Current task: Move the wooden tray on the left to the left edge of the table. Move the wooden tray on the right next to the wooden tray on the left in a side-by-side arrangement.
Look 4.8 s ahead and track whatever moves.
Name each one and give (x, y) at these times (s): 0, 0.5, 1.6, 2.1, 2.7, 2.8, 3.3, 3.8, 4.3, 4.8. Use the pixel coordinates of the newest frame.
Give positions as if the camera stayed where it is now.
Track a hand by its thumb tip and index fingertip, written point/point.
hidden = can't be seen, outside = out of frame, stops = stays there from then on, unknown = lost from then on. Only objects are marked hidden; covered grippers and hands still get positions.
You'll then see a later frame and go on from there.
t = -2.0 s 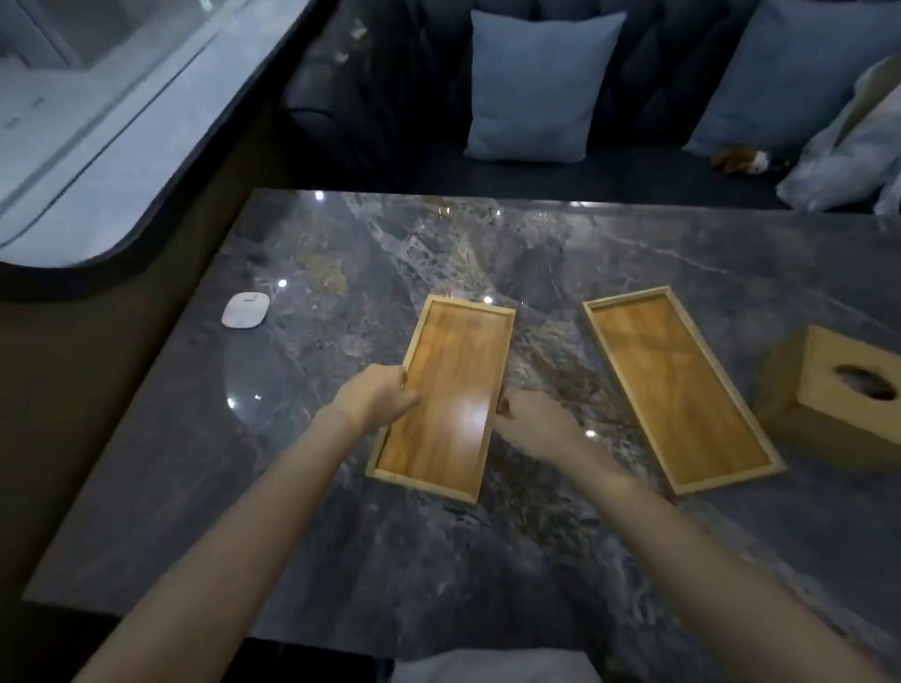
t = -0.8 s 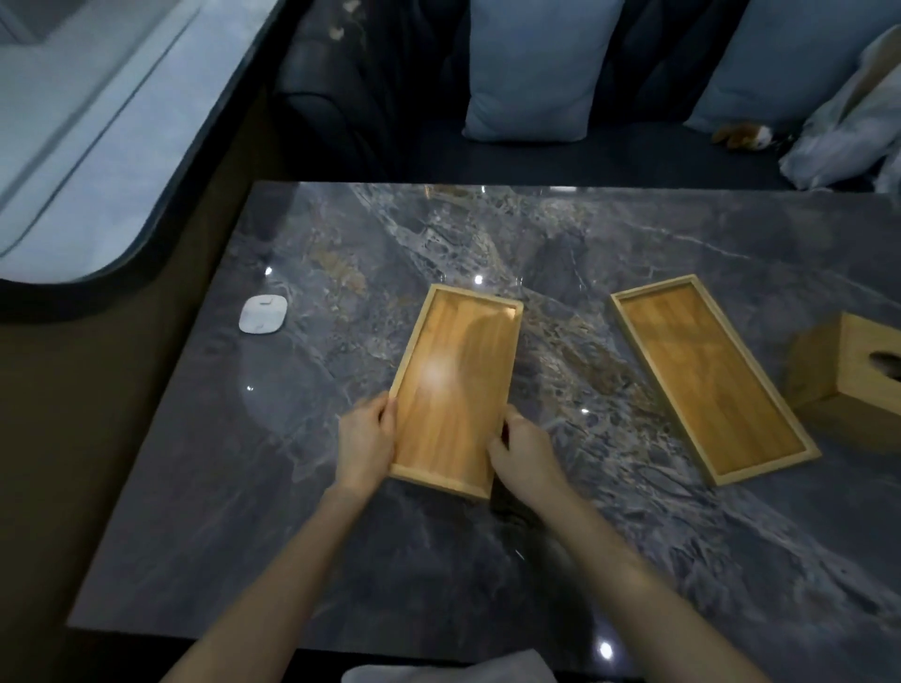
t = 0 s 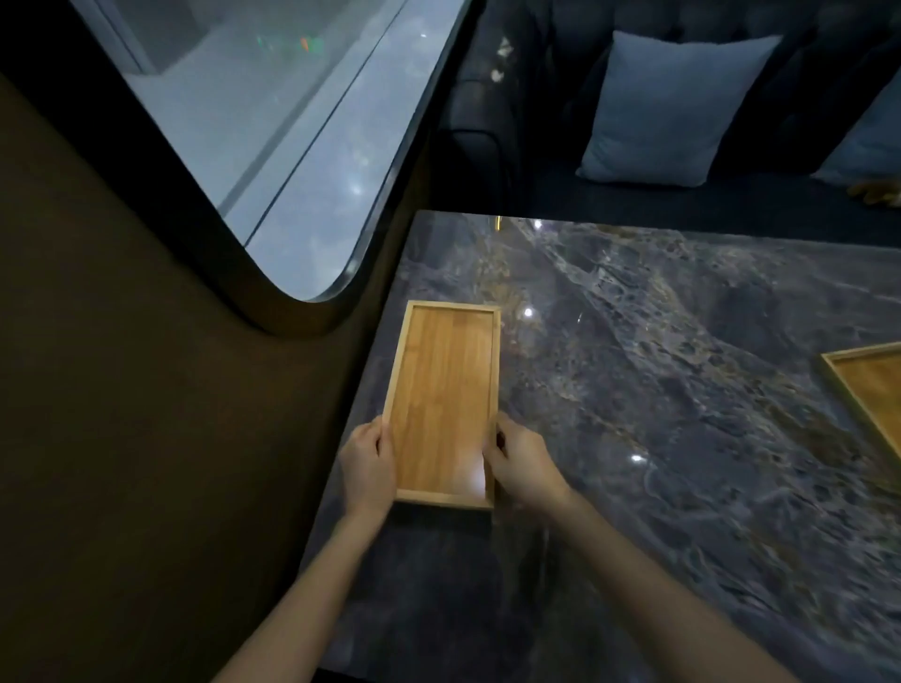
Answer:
rectangular wooden tray: (443, 401) (423, 398) (415, 397) (407, 392) stops
rectangular wooden tray: (876, 394) (876, 394) (876, 394) (876, 394) (876, 394) (876, 394) (876, 394) (858, 451) (847, 451) (832, 435)
left hand: (382, 421)/(389, 420) (364, 418)/(365, 411) (354, 426)/(353, 425) (358, 430)/(354, 427) (600, 380)/(561, 389) (665, 386)/(620, 397) outside outside/(875, 437) outside/(865, 436) (895, 443)/(870, 425)
right hand: (484, 435)/(478, 422) (458, 430)/(453, 429) (443, 431)/(448, 419) (453, 444)/(459, 445) (694, 428)/(690, 436) (772, 438)/(766, 445) outside outside outside outside

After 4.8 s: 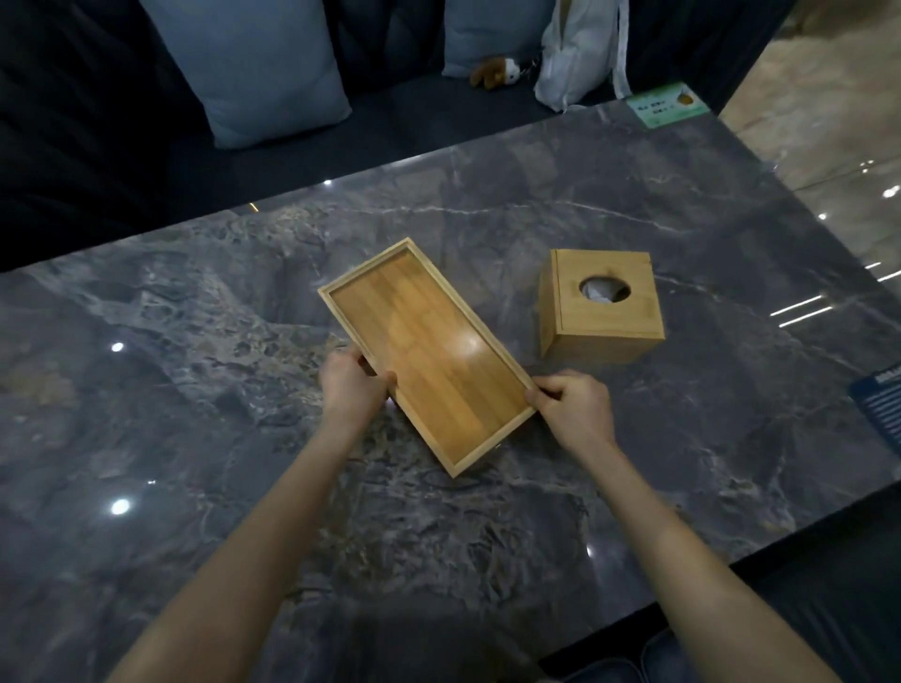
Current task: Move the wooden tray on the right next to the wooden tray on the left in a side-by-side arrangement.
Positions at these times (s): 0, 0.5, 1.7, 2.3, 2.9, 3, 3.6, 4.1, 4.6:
rectangular wooden tray: (429, 353) (268, 402) (62, 521) (60, 510) (57, 508) (57, 509) (31, 517) (38, 521) (19, 535)
left hand: (388, 376)/(378, 364) (202, 433)/(197, 405) outside/(8, 520) outside outside outside outside outside outside
right hand: (529, 386)/(531, 378) (378, 452)/(377, 432) (125, 585)/(128, 555) (123, 574)/(125, 545) (126, 568)/(134, 538) (126, 570)/(134, 541) (128, 572)/(130, 549) (110, 588)/(119, 561) (82, 608)/(99, 582)

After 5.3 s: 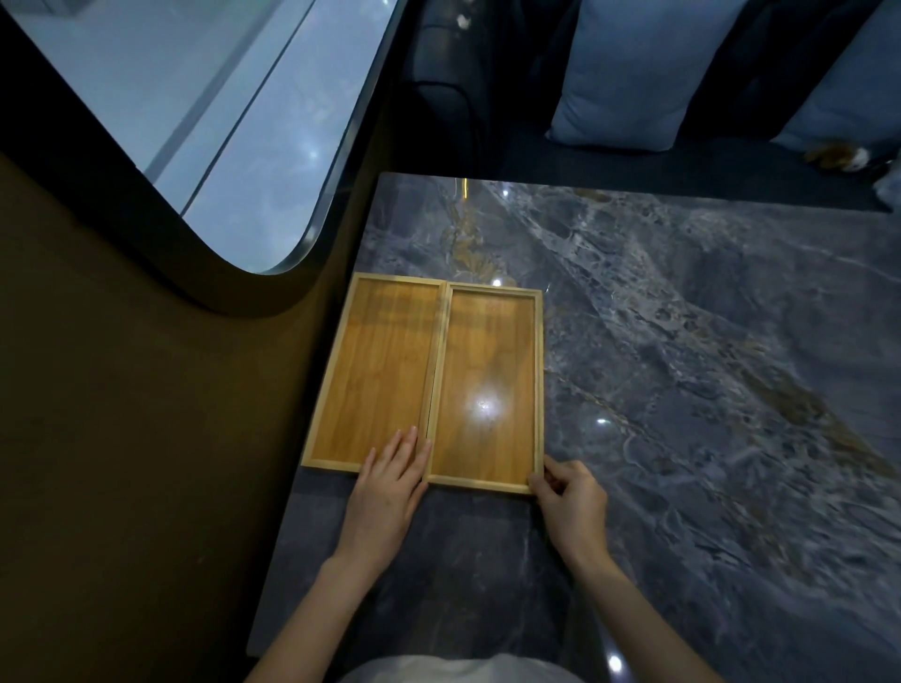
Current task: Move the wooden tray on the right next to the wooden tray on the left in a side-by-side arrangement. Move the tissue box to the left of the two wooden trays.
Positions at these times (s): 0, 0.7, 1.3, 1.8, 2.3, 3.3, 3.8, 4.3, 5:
wooden tissue box: outside outside outside outside outside outside outside (695, 392) (360, 550)
left hand: (422, 496)/(426, 445) (420, 488)/(422, 456) (530, 417)/(498, 412) outside outside outside outside (678, 343)/(676, 327) (286, 520)/(291, 491)
right hand: (536, 469)/(536, 459) (536, 467)/(534, 460) (668, 495)/(674, 510) outside outside outside outside (810, 473)/(814, 392) (411, 630)/(423, 553)

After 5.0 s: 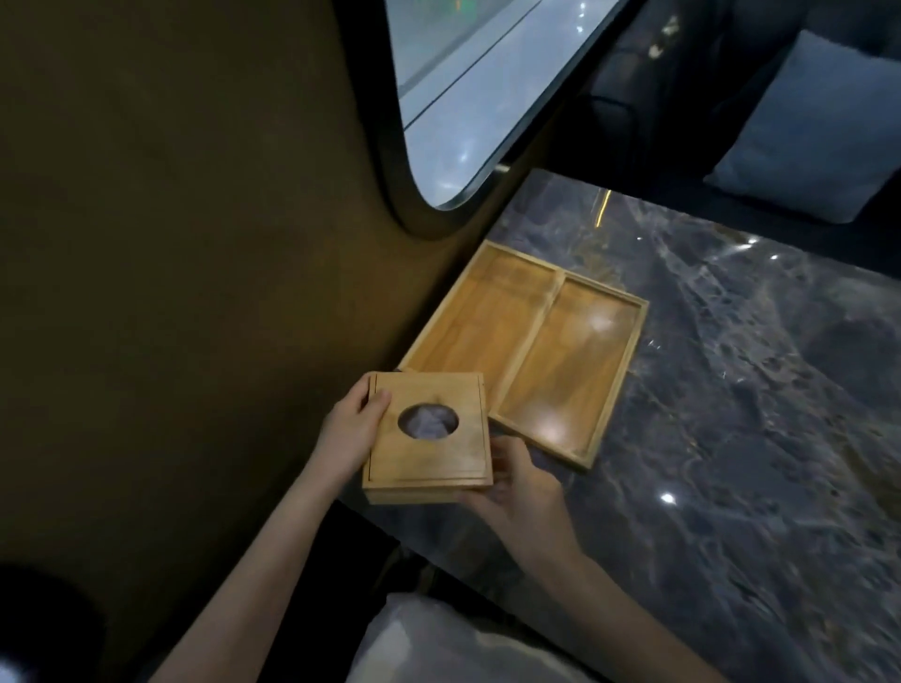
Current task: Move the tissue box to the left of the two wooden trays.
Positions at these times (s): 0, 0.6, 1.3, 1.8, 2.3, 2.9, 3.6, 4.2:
wooden tissue box: (428, 435) (398, 442) (397, 442) (398, 443) (395, 427) (386, 415) (382, 408) (382, 408)
left hand: (389, 381)/(394, 369) (357, 399)/(354, 384) (313, 466)/(334, 480) (353, 484)/(354, 482) (341, 445)/(340, 433) (346, 435)/(331, 421) (348, 433)/(331, 418) (335, 423)/(329, 419)
right hand: (453, 495)/(478, 449) (416, 497)/(445, 456) (456, 375)/(453, 381) (443, 388)/(429, 386) (453, 399)/(444, 392) (445, 397)/(440, 385) (437, 380)/(429, 375) (457, 365)/(453, 355)

